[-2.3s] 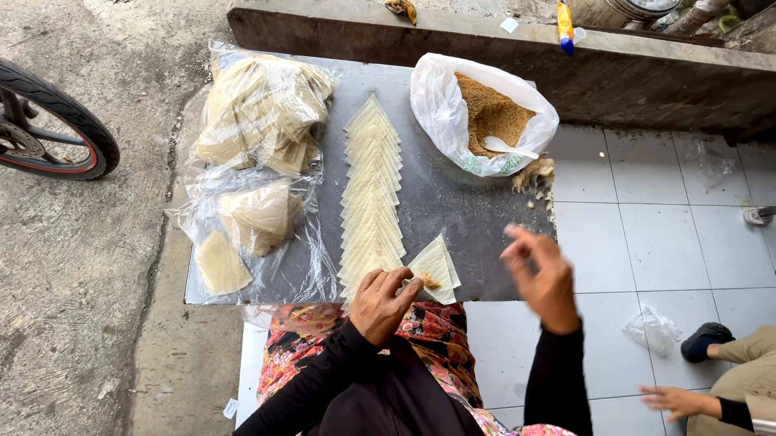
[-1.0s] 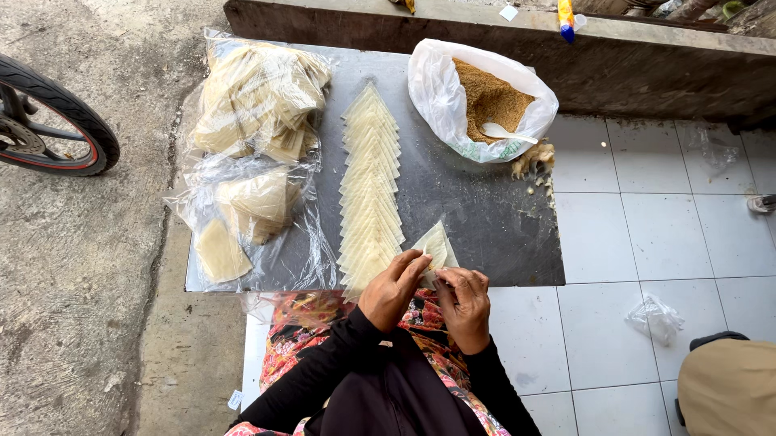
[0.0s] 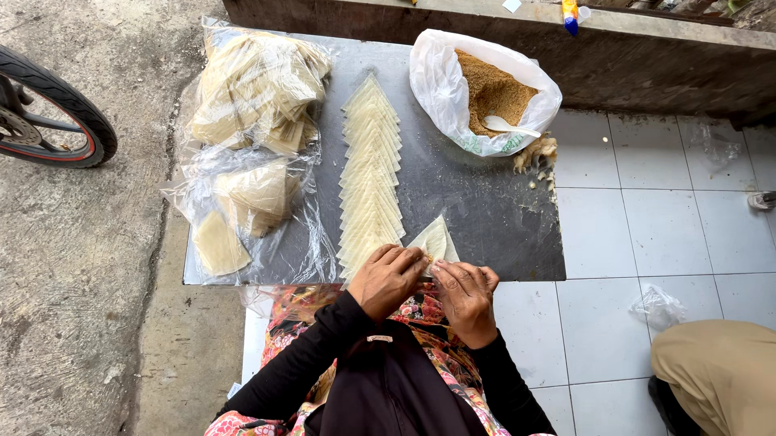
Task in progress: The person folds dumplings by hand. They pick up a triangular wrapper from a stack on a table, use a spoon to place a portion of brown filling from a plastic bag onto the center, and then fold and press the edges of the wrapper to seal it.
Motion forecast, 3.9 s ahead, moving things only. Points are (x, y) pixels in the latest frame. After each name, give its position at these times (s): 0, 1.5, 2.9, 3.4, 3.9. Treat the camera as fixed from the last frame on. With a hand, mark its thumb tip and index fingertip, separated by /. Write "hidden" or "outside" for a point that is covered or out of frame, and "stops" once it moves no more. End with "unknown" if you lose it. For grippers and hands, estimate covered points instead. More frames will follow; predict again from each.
triangular dumpling wrapper: (433, 248) (438, 242) (436, 239) (438, 236) (440, 234)
left hand: (422, 284)/(426, 258) (430, 266)/(422, 257) (421, 247)/(418, 244) (421, 246)/(421, 242) (424, 247)/(433, 233)
right hand: (436, 281)/(435, 267) (438, 264)/(438, 257) (433, 255)/(436, 243) (441, 250)/(440, 240) (451, 257)/(445, 238)

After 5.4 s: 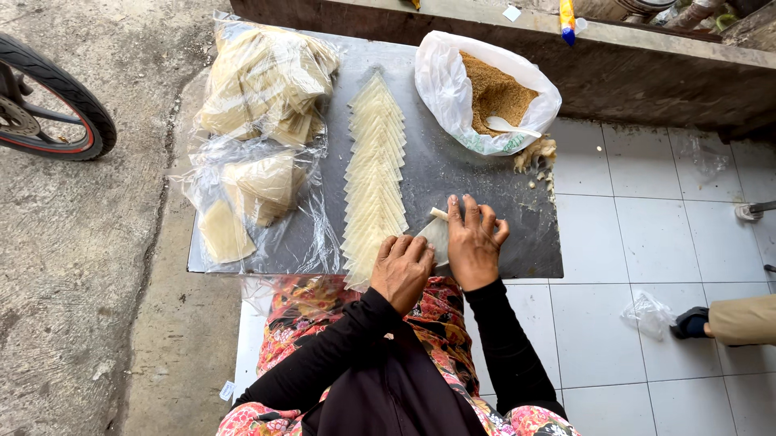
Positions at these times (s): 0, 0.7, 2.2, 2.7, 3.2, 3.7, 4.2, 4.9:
white plastic spoon: (508, 127) (508, 127) (508, 131) (503, 126) (504, 171) (459, 249) (461, 249) (498, 118)
triangular dumpling wrapper: (440, 214) (453, 202) hidden hidden hidden hidden hidden hidden
left hand: (430, 262)/(430, 244) (429, 262)/(429, 243) (422, 267)/(419, 260) (425, 268)/(421, 260) (423, 267)/(419, 258) (406, 265)/(412, 255) (402, 263)/(409, 247) (408, 256)/(412, 247)
right hand: (458, 227)/(453, 200) (464, 211)/(466, 197) (524, 133)/(529, 133) (521, 131)/(522, 133) (530, 185)/(527, 182) (486, 260)/(486, 253) (492, 266)/(491, 262) (524, 141)/(534, 124)

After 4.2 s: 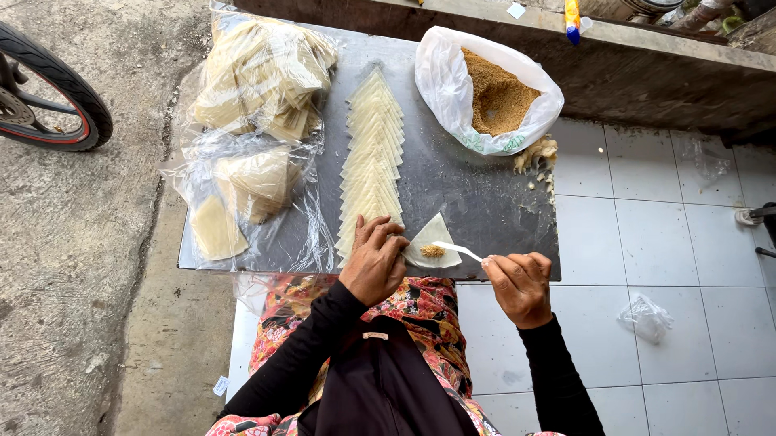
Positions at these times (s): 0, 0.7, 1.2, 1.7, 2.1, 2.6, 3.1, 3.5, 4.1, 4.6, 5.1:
white plastic spoon: (456, 248) (496, 116) stops
left hand: (397, 261)/(405, 246) (403, 255)/(407, 245) (405, 256)/(414, 244) (410, 258)/(407, 245) (412, 253)/(401, 243) (417, 249)/(408, 245) (431, 252)/(428, 241) (424, 259)/(431, 244) stops
right hand: (487, 266)/(487, 262) (523, 140)/(533, 123) (467, 269)/(469, 257) (458, 263)/(460, 255) (454, 260)/(460, 250) (451, 257)/(457, 250) (462, 255)/(458, 246) (451, 258)/(454, 248) (439, 263)/(442, 251) (439, 277)/(438, 254) (437, 270)/(437, 251)

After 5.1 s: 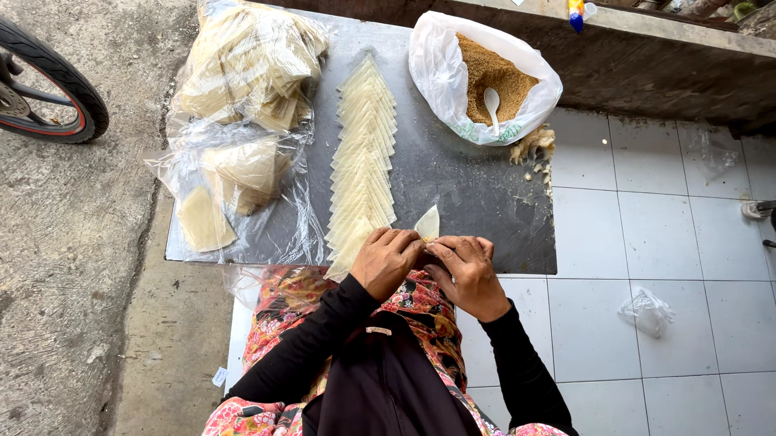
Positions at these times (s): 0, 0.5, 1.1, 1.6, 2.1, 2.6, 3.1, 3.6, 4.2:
triangular dumpling wrapper: (427, 230) (428, 227) (430, 227) (430, 224) (433, 221) (431, 220) (431, 216) (430, 205) (414, 286)
left hand: (417, 257)/(421, 243) (422, 248)/(419, 240) (420, 236)/(417, 232) (419, 241)/(416, 237) (416, 236)/(416, 233) (421, 231)/(418, 225) (415, 226)/(419, 211) (377, 247)/(382, 229) (338, 290)/(338, 266)
right hand: (432, 266)/(431, 246) (441, 244)/(431, 237) (437, 239)/(437, 229) (433, 242)/(434, 231) (432, 238)/(433, 229) (433, 231)/(434, 223) (444, 240)/(436, 216) (454, 213)/(443, 181) (427, 292)/(418, 282)

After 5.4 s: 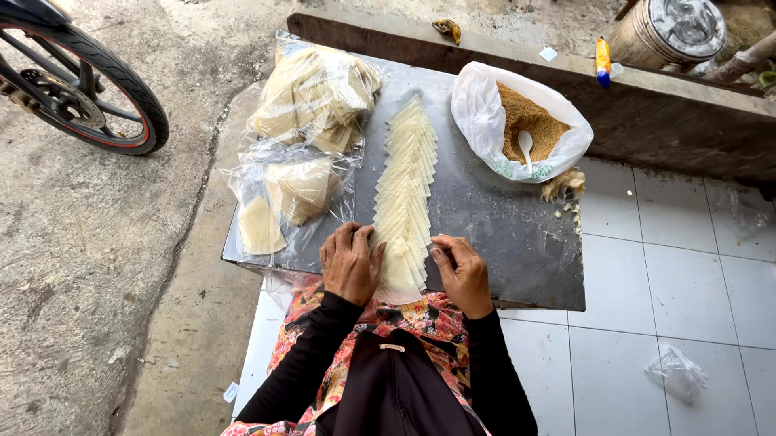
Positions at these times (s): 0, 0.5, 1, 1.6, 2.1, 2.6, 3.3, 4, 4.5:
triangular dumpling wrapper: hidden hidden hidden hidden (398, 218) (397, 210) (502, 210) (432, 244) (437, 251)
fanned bunch of triangular wrappers: (400, 252) (400, 252) (399, 244) (364, 205) (287, 185) (287, 195) stops
left hand: (382, 246)/(369, 229) (379, 241)/(372, 235) (389, 254)/(381, 226) (358, 190)/(362, 175) (273, 178)/(265, 159) (283, 205)/(267, 188) (398, 236)/(391, 219) (408, 267)/(421, 248) (410, 270)/(421, 256)
right hand: (436, 249)/(436, 240) (442, 243)/(443, 235) (442, 242)/(443, 232) (441, 241)/(445, 231) (431, 245)/(435, 232) (397, 235)/(394, 223) (511, 213)/(510, 213) (431, 275)/(431, 260) (539, 158)/(547, 160)

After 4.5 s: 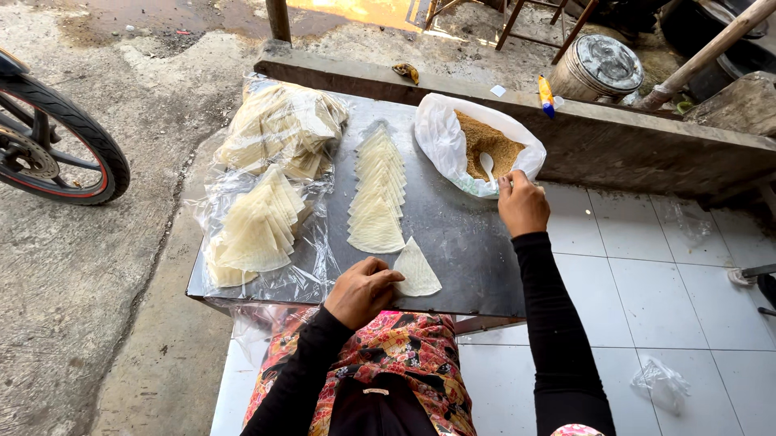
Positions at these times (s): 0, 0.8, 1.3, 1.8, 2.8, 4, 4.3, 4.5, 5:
white plastic spoon: (487, 167) (496, 165) (499, 167) (497, 172) (425, 271) (491, 169) (497, 173) (499, 181) (433, 267)
left hand: (389, 293)/(399, 277) (394, 277)/(395, 266) (395, 277)/(394, 268) (394, 278)/(395, 271) (388, 275)/(386, 270) stops
right hand: (500, 178)/(508, 179) (513, 172)/(511, 170) (519, 178)/(518, 172) (518, 179)/(517, 176) (459, 286)/(453, 279) (508, 181)/(507, 176) (519, 185)/(519, 182) (524, 198)/(522, 194) (464, 280)/(461, 275)

